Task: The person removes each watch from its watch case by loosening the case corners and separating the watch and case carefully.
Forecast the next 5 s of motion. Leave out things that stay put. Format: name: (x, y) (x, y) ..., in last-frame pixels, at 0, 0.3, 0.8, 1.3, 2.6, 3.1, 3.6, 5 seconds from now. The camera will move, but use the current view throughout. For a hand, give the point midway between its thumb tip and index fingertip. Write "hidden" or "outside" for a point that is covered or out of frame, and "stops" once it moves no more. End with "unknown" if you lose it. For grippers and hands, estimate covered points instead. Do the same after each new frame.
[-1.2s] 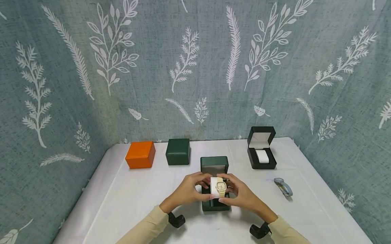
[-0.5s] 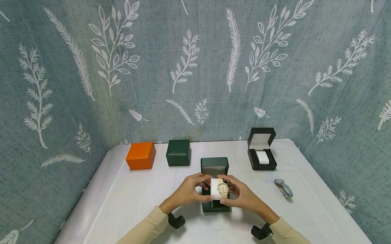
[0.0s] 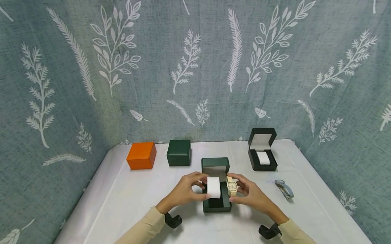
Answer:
cream-gold wristwatch: (232, 187) (237, 188) (244, 189) (250, 190) (258, 189) (259, 188) (259, 188) (263, 187)
right hand: (224, 185) (229, 186) (235, 187) (242, 188) (250, 186) (252, 185) (254, 184) (258, 184)

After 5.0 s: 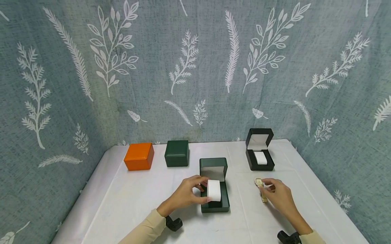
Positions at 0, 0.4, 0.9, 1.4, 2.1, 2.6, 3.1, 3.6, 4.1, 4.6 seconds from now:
right hand: (255, 183) (252, 180) (238, 182) (228, 184) (219, 187) stops

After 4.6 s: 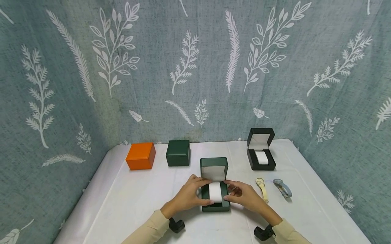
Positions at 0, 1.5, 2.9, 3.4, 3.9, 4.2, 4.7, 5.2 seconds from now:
white watch cushion: (215, 192) (215, 195) (226, 165) (228, 159) stops
green watch box: (215, 180) (214, 182) (225, 155) (227, 149) stops
left hand: (208, 191) (198, 192) (211, 163) (214, 156) (216, 156) (216, 156) (212, 159) (194, 162)
right hand: (219, 188) (221, 195) (229, 166) (231, 159) (232, 158) (232, 158) (236, 158) (231, 160)

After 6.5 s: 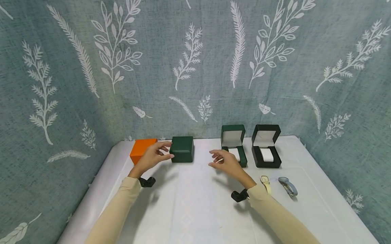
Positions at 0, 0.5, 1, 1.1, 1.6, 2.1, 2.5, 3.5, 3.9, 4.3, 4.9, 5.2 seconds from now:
green watch box: (182, 149) (182, 149) (182, 149) (182, 149) (182, 149) (182, 150) (183, 152) (198, 167) (206, 180) (213, 189) (215, 193) (214, 194)
left hand: (168, 150) (166, 145) (165, 144) (165, 144) (168, 146) (169, 146) (171, 147) (182, 164) (191, 176) (198, 185) (199, 188) (199, 189)
right hand: (204, 157) (191, 155) (188, 155) (187, 155) (186, 155) (186, 156) (188, 157) (204, 173) (212, 187) (220, 196) (221, 201) (220, 202)

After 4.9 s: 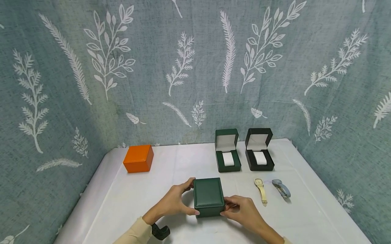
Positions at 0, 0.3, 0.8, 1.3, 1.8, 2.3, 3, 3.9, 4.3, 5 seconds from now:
green watch box: (209, 197) (208, 198) (207, 198) (207, 197) (206, 197) (207, 197) (207, 195) (206, 192) (206, 188) (206, 188)
right hand: (216, 205) (215, 206) (215, 204) (214, 193) (211, 193) (210, 193) (211, 187) (210, 177) (212, 174) (212, 172)

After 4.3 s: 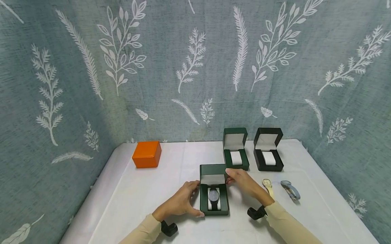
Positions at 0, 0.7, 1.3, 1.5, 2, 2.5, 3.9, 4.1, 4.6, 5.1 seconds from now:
left hand: (198, 196) (198, 196) (197, 196) (198, 196) (197, 196) (197, 193) (205, 196) stops
right hand: (220, 173) (220, 170) (222, 183) (221, 190) (219, 194) stops

